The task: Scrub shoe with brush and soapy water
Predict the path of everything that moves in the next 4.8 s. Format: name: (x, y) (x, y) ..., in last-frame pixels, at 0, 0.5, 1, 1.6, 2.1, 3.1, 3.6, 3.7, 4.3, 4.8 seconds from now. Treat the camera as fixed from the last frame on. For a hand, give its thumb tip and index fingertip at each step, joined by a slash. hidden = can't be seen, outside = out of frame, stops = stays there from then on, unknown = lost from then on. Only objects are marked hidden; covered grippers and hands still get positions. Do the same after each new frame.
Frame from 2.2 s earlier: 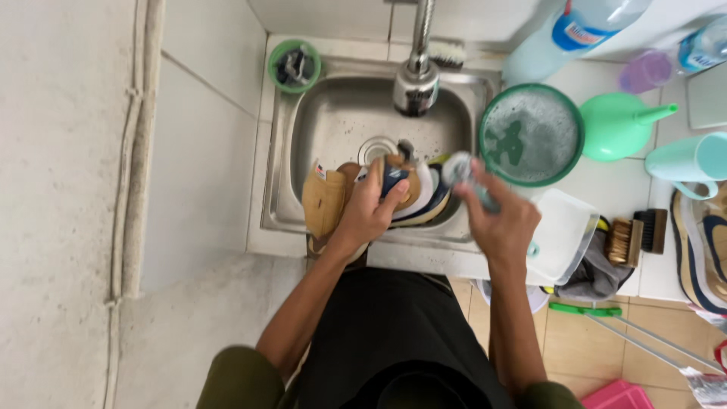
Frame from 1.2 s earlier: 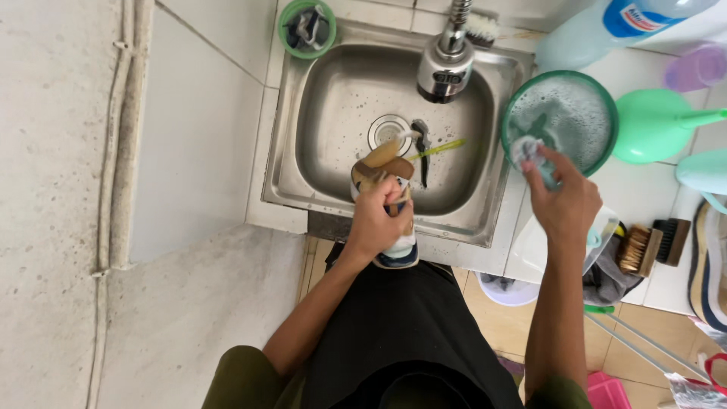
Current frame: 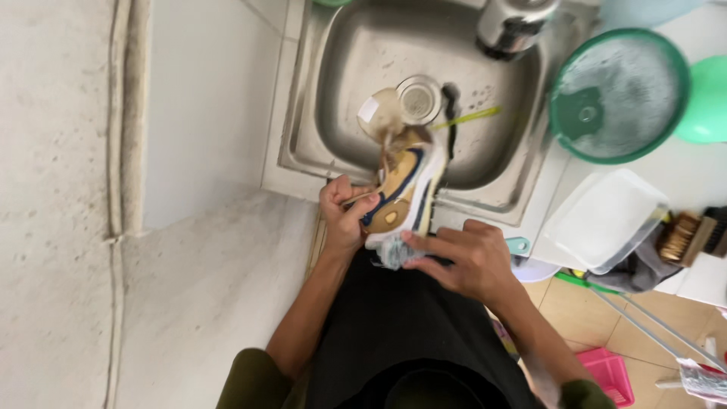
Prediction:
tan, navy and white sneaker: (404, 187) (401, 196) (394, 184) (385, 203) (365, 204) (390, 165) (422, 169) (425, 172) (425, 167) (413, 154)
teal scrub brush: (443, 249) (468, 221) (486, 214) (485, 189) (434, 208) (473, 170) stops
yellow-green toothbrush: (466, 118) (466, 118) (466, 118) (466, 118) (466, 118) (445, 128) (483, 111) (540, 104) (576, 128) (470, 210)
left hand: (381, 201)/(344, 213) (373, 208)/(339, 217) (392, 185)/(353, 199) (361, 225)/(318, 223) (336, 230)/(295, 225) (383, 163)/(348, 169) (442, 173)/(408, 168) (456, 184)/(421, 175) (464, 195)/(430, 193) (454, 182)/(424, 198)
right hand: (408, 267)/(406, 249) (434, 232)/(437, 218) (445, 222)/(449, 210) (454, 190)/(457, 179) (404, 225)/(403, 206) (461, 141)/(459, 126) (489, 139)/(489, 143) (543, 148)/(543, 135) (591, 162)/(590, 163) (476, 217)/(489, 217)

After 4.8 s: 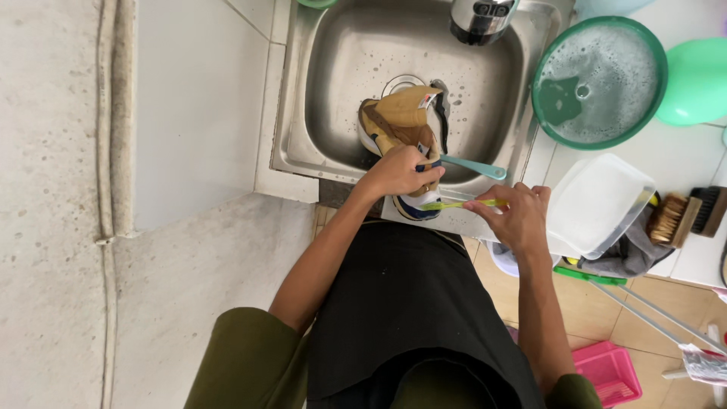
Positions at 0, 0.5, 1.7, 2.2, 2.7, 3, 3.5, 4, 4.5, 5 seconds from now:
tan, navy and white sneaker: (401, 150) (405, 155) (396, 165) (398, 164) (402, 156) (407, 153) (406, 155) (402, 150) (383, 157) (393, 157)
yellow-green toothbrush: (460, 204) (442, 205) (426, 215) (444, 217) (428, 212) (446, 217) (444, 205) (431, 198) (399, 197) (430, 190)
left hand: (443, 176)/(414, 193) (436, 178)/(410, 191) (429, 181)/(396, 192) (438, 180)/(407, 194) (443, 180)/(406, 185) (443, 174)/(408, 187) (429, 175)/(399, 188) (416, 162)/(402, 174) (369, 166)/(360, 175) (415, 174)/(399, 187)
right hand: (466, 210)/(479, 210) (440, 213)/(463, 211) (432, 215)/(453, 218) (452, 223)/(478, 224) (428, 220)/(454, 223) (451, 227)/(473, 223) (451, 216)/(473, 211) (434, 207)/(455, 199) (402, 206)/(422, 198) (434, 200)/(461, 195)

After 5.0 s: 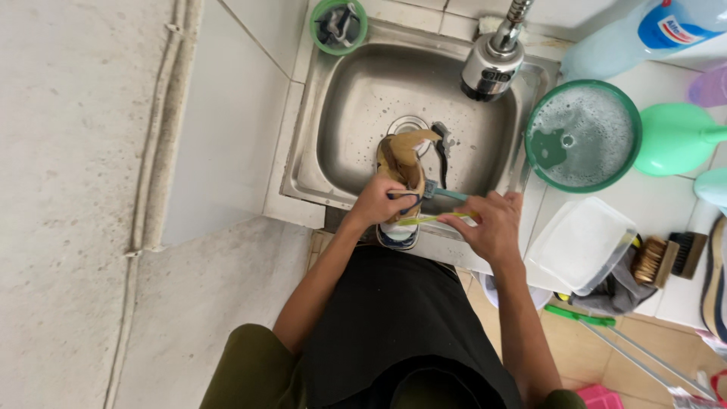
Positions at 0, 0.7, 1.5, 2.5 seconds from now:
tan, navy and white sneaker: (400, 186) (415, 188) (418, 180) (389, 177)
yellow-green toothbrush: (434, 218) (459, 214) (472, 183) (440, 184)
left hand: (419, 203)/(404, 215) (409, 176)/(398, 192) (409, 154)/(402, 181) (388, 150)/(390, 162)
right hand: (437, 228)/(463, 224) (460, 222)/(477, 221) (481, 193)/(504, 196) (468, 107)/(466, 108)

